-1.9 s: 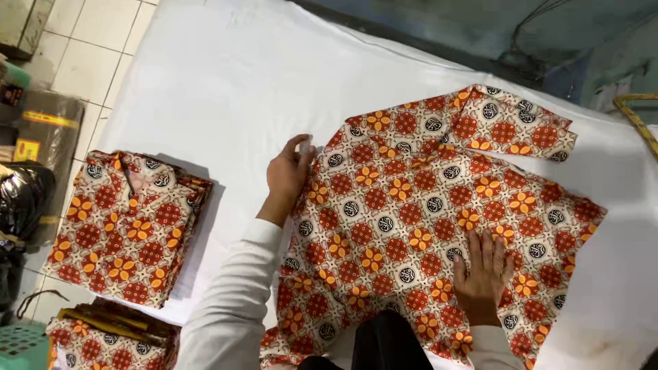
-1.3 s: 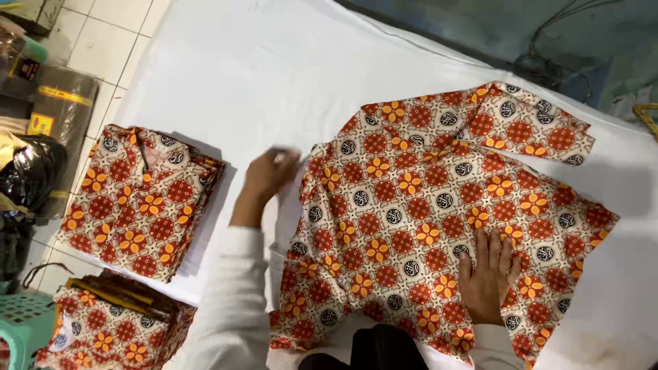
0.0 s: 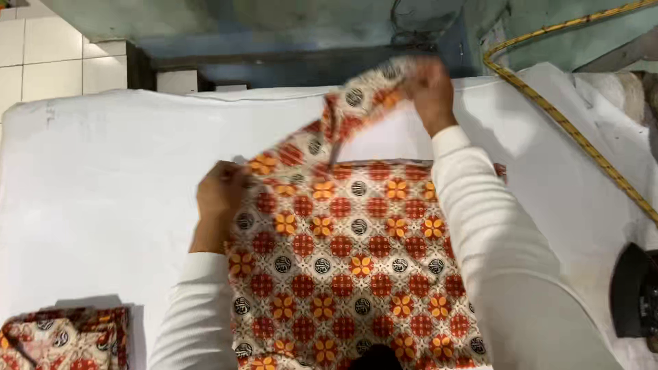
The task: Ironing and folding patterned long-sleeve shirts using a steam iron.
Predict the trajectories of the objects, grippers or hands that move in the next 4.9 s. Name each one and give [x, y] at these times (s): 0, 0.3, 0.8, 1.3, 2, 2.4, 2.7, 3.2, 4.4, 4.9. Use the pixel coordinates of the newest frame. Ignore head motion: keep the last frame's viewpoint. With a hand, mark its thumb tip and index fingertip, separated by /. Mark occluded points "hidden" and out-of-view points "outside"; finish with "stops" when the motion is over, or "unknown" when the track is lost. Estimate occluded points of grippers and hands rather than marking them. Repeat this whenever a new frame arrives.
red and orange patterned long-sleeve shirt: [344, 257] [341, 254] [351, 253] [354, 240] [353, 246] [366, 259] [365, 248] [354, 245] [363, 252] [354, 246]
left hand: [254, 175]/[243, 174] [243, 175]/[237, 170] [249, 166]/[235, 168] [331, 189]/[327, 172] [342, 301]/[306, 270] [345, 298]/[311, 266] [331, 272]/[298, 242] [314, 257]/[278, 228] [322, 259]/[290, 231] [366, 306]/[339, 269]
right hand: [400, 90]/[415, 83] [466, 119]/[464, 106] [492, 162]/[494, 162] [469, 171]/[474, 153] [487, 319]/[493, 315] [497, 330]/[502, 321] [494, 271]/[496, 266] [485, 260]/[487, 259] [517, 286]/[519, 267] [487, 338]/[490, 338]

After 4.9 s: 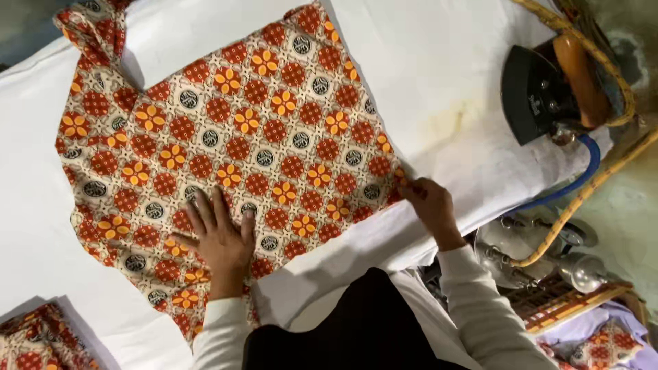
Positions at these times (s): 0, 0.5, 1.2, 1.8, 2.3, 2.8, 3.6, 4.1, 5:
red and orange patterned long-sleeve shirt: [231, 159] [235, 159] [230, 171] [219, 161] [231, 153] [231, 153] [231, 153] [238, 179] [227, 181]
black steam iron with wooden handle: [548, 92] [548, 92] [548, 92] [548, 92] [548, 79] [527, 93] [316, 57] [266, 70] [226, 144]
left hand: [250, 207]/[216, 186] [251, 211]/[215, 188] [164, 139]/[140, 116] [230, 170]/[202, 144] [236, 168]/[202, 140] [239, 173]/[205, 146] [220, 172]/[198, 146] [79, 162]/[73, 161] [102, 253]/[108, 255]
right hand: [397, 192]/[406, 191] [412, 192]/[414, 188] [317, 5]/[326, 7] [322, 96]/[332, 58] [522, 68]/[571, 35] [541, 87]/[551, 92] [307, 48]/[308, 44] [224, 64]/[235, 58] [185, 159]/[194, 149]

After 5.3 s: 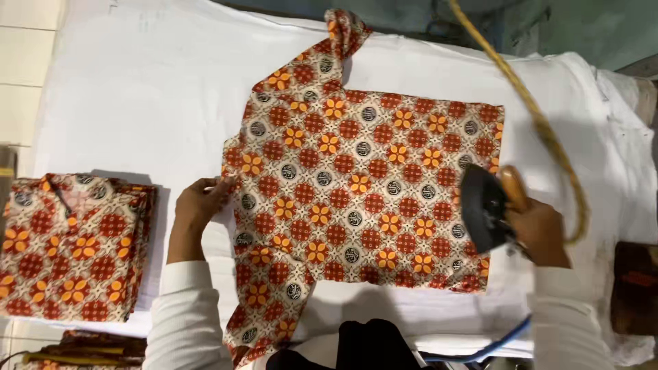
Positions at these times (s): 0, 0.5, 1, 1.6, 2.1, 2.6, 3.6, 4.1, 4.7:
red and orange patterned long-sleeve shirt: [355, 185] [358, 184] [356, 177] [354, 185] [357, 177] [354, 171] [353, 172] [357, 167] [357, 167]
black steam iron with wooden handle: [491, 208] [334, 193] [238, 163] [487, 236] [289, 225] [285, 227] [342, 271] [449, 262] [613, 268]
left hand: [231, 179]/[226, 187] [227, 188]/[219, 187] [221, 195]/[202, 189] [237, 223]/[232, 222] [240, 269]/[231, 262] [242, 315]/[236, 307] [242, 317]/[238, 305] [325, 258]/[305, 223] [376, 237]/[363, 198]
right hand: [503, 205]/[508, 205] [347, 195]/[353, 190] [253, 163]/[262, 161] [503, 241]/[510, 235] [297, 225]/[298, 220] [292, 231]/[297, 242] [351, 283]/[351, 285] [458, 277]/[467, 279] [629, 275]/[639, 272]

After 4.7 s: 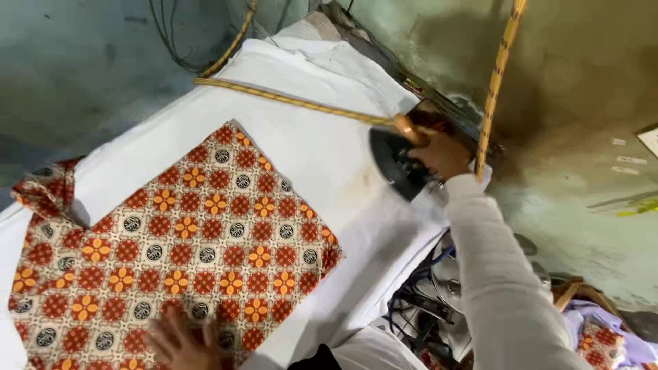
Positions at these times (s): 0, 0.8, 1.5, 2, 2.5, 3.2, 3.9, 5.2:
red and orange patterned long-sleeve shirt: [175, 252] [175, 252] [175, 252] [208, 259] [171, 256] [193, 243] [185, 248] [172, 253]
black steam iron with wooden handle: [403, 156] [433, 144] stops
left hand: [215, 320]/[169, 309] [222, 294]/[185, 281] [190, 352]/[171, 333] outside outside outside outside outside
right hand: [407, 156]/[416, 145] [457, 111]/[466, 116] [309, 225]/[299, 204] [347, 257]/[339, 256] [298, 204]/[299, 206] [308, 219]/[307, 186] [285, 233]/[291, 203] [35, 159]/[27, 159]

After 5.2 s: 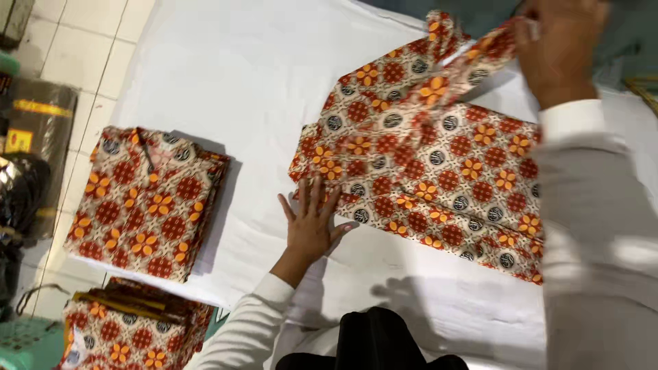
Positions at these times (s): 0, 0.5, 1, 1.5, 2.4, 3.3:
red and orange patterned long-sleeve shirt: [432, 164] [449, 173] [441, 173] [452, 166] [451, 172] [452, 174]
left hand: [352, 225]/[338, 185] [314, 183]/[307, 175] [318, 185]/[311, 182] [398, 177]/[391, 157] [439, 204]/[431, 159] [376, 218]/[369, 179]
right hand: [521, 24]/[524, 20] [556, 213]/[562, 212] [500, 207]/[501, 198] [556, 198]/[542, 206] [524, 225]/[535, 219] [490, 217]/[522, 200]

